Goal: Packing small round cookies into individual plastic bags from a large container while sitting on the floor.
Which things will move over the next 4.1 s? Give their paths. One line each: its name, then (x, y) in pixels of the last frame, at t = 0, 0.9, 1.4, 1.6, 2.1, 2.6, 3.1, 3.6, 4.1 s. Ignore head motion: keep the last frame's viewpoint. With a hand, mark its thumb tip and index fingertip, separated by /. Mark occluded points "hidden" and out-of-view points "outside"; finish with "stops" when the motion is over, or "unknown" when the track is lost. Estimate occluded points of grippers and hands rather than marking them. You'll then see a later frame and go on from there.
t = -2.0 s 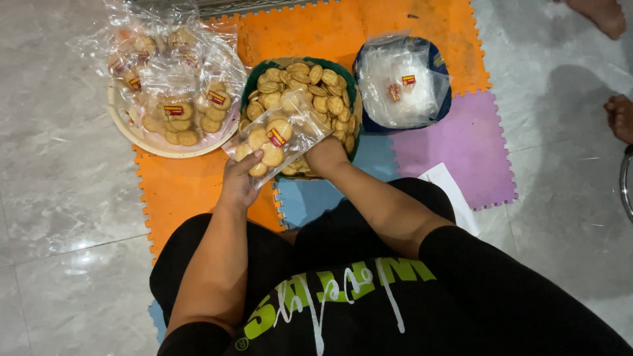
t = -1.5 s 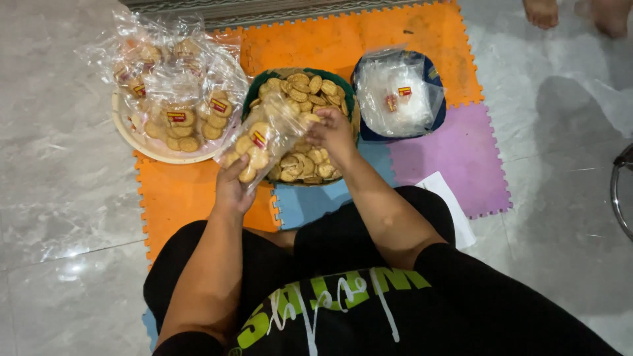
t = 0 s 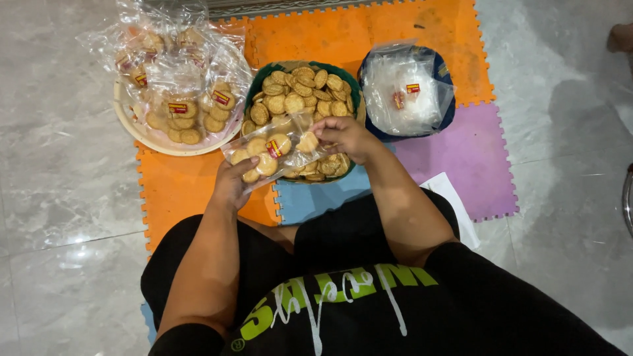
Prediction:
clear labeled plastic bag full of cookies: (269, 151) (279, 160) (281, 154) (280, 153) (281, 154) (294, 166) (296, 189) (298, 184) (299, 166)
small round golden cookie: (308, 142) (312, 162) (309, 152) (307, 150) hidden hidden hidden hidden hidden
left hand: (257, 160)/(251, 152) (266, 165)/(260, 158) (270, 163)/(264, 156) (268, 160)/(262, 154) (269, 160)/(261, 151) (218, 147)/(280, 155) (304, 183)/(306, 166) (307, 181)/(309, 160) (297, 153)/(290, 148)
right hand: (316, 133)/(312, 129) (313, 151)/(311, 150) (309, 146)/(311, 134) (311, 150)/(313, 136) (312, 150)/(315, 150) (319, 154)/(315, 146) (313, 176)/(309, 169) (312, 172)/(308, 166) (290, 140)/(295, 132)

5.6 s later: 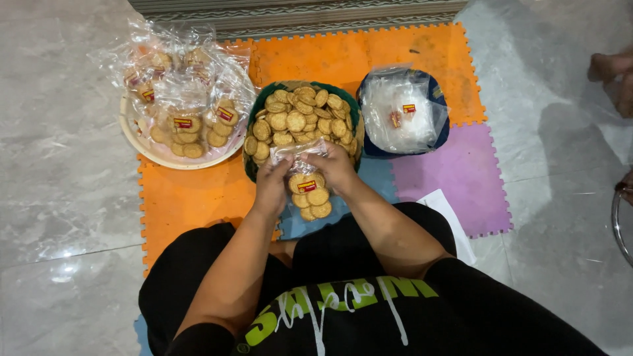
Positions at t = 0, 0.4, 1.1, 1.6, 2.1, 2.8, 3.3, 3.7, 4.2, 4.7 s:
right hand: (298, 158)/(303, 153) (311, 146)/(316, 150) (300, 154)/(308, 153) (313, 142)/(318, 150) (301, 154)/(308, 155) (304, 150)/(308, 153) (311, 143)/(314, 148) (302, 151)/(305, 154) (305, 149)/(311, 149) (315, 140)/(316, 148)

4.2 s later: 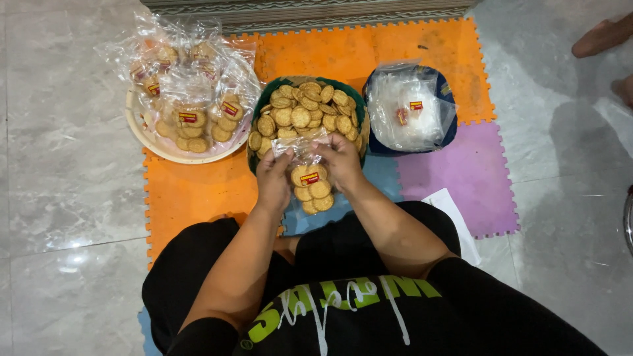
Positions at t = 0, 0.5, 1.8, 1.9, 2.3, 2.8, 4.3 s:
clear labeled plastic bag full of cookies: (310, 179) (311, 180) (310, 179) (310, 178) (307, 172) (311, 168) (149, 109)
left hand: (289, 147)/(287, 152) (293, 149)/(291, 152) (300, 147)/(296, 151) (299, 146)/(294, 149) (286, 144)/(287, 149) (287, 146)/(289, 149) (116, 114)/(115, 105)
right hand: (311, 144)/(317, 144) (321, 135)/(322, 143) (304, 150)/(311, 149) (307, 146)/(313, 146) (321, 137)/(326, 141) (333, 130)/(334, 134) (335, 133)/(325, 137)

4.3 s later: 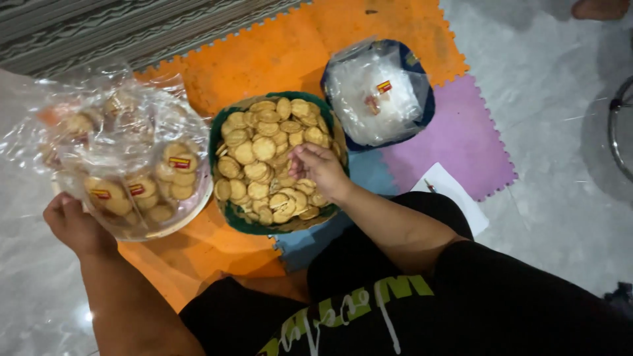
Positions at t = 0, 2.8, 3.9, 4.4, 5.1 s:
clear labeled plastic bag full of cookies: (104, 194) (148, 184) stops
clear plastic bag with red and yellow label: (383, 89) (378, 48) (285, 205) (304, 224) (306, 212)
left hand: (76, 205)/(71, 197) (189, 279)/(84, 177) (240, 188)/(282, 166) (295, 205)/(310, 191) (310, 214)/(310, 186)
right hand: (301, 149)/(293, 156) (384, 81)/(384, 69) (303, 217)/(292, 195) (306, 208)/(314, 199) (322, 209)/(324, 203)

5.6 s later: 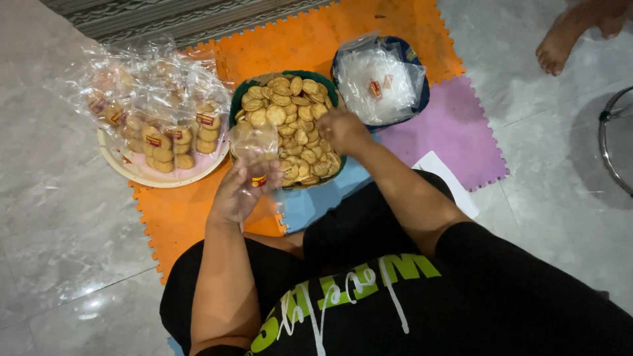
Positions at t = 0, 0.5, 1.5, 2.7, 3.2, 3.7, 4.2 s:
clear plastic bag with red and yellow label: (258, 176) (262, 182) (299, 196) (298, 171) (294, 169) (294, 173) (293, 167)
small round golden cookie: hidden hidden (297, 181) (288, 167) (284, 161) (287, 161) (288, 150)
small round golden cookie: hidden hidden hidden (301, 119) (300, 135) (304, 156) (301, 152)
left hand: (245, 169)/(259, 150) (240, 168)/(263, 154) (301, 184)/(305, 175) (296, 177)/(295, 156) (291, 173)/(289, 147) (293, 180)/(288, 144) (286, 166)/(277, 143)
right hand: (320, 133)/(318, 129) (324, 136)/(323, 131) (312, 180)/(302, 172) (310, 115)/(309, 99) (306, 135)/(300, 122) (304, 154)/(298, 143) (306, 152)/(305, 141)

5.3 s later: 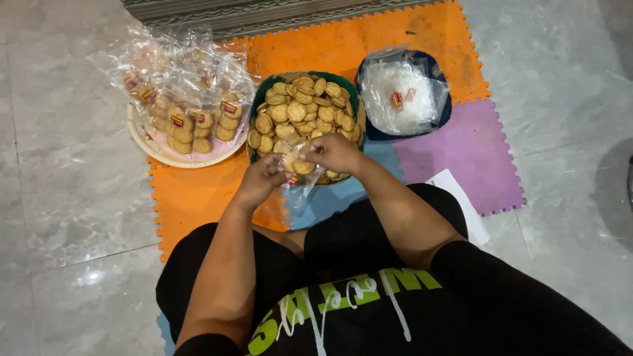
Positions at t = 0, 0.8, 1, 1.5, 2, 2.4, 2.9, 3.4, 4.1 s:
clear plastic bag with red and yellow label: (296, 181) (288, 186) (289, 186) (295, 193) (277, 179) (254, 171) (278, 186) (290, 190) (291, 188)
small round golden cookie: (291, 162) (287, 160) (287, 160) (287, 168) (266, 171) (266, 170) (266, 169) (283, 171) hidden
small round golden cookie: (304, 165) (299, 169) (298, 171) (304, 174) (281, 167) (251, 153) (283, 170) (299, 177) hidden
small round golden cookie: hidden hidden hidden hidden hidden hidden hidden (314, 127) (301, 179)
left hand: (290, 175)/(286, 158) (288, 174)/(287, 157) (286, 174)/(284, 157) (299, 175)/(297, 167) (273, 162)/(275, 153) (240, 154)/(237, 145) (276, 174)/(272, 160) (297, 180)/(296, 161) (286, 152)/(291, 157)
right hand: (304, 159)/(313, 161) (305, 164)/(308, 159) (306, 167)/(306, 158) (310, 171)/(300, 158) (327, 130)/(324, 122) (332, 139)/(336, 136) (333, 131)/(338, 126) (322, 129)/(323, 117) (310, 159)/(305, 149)

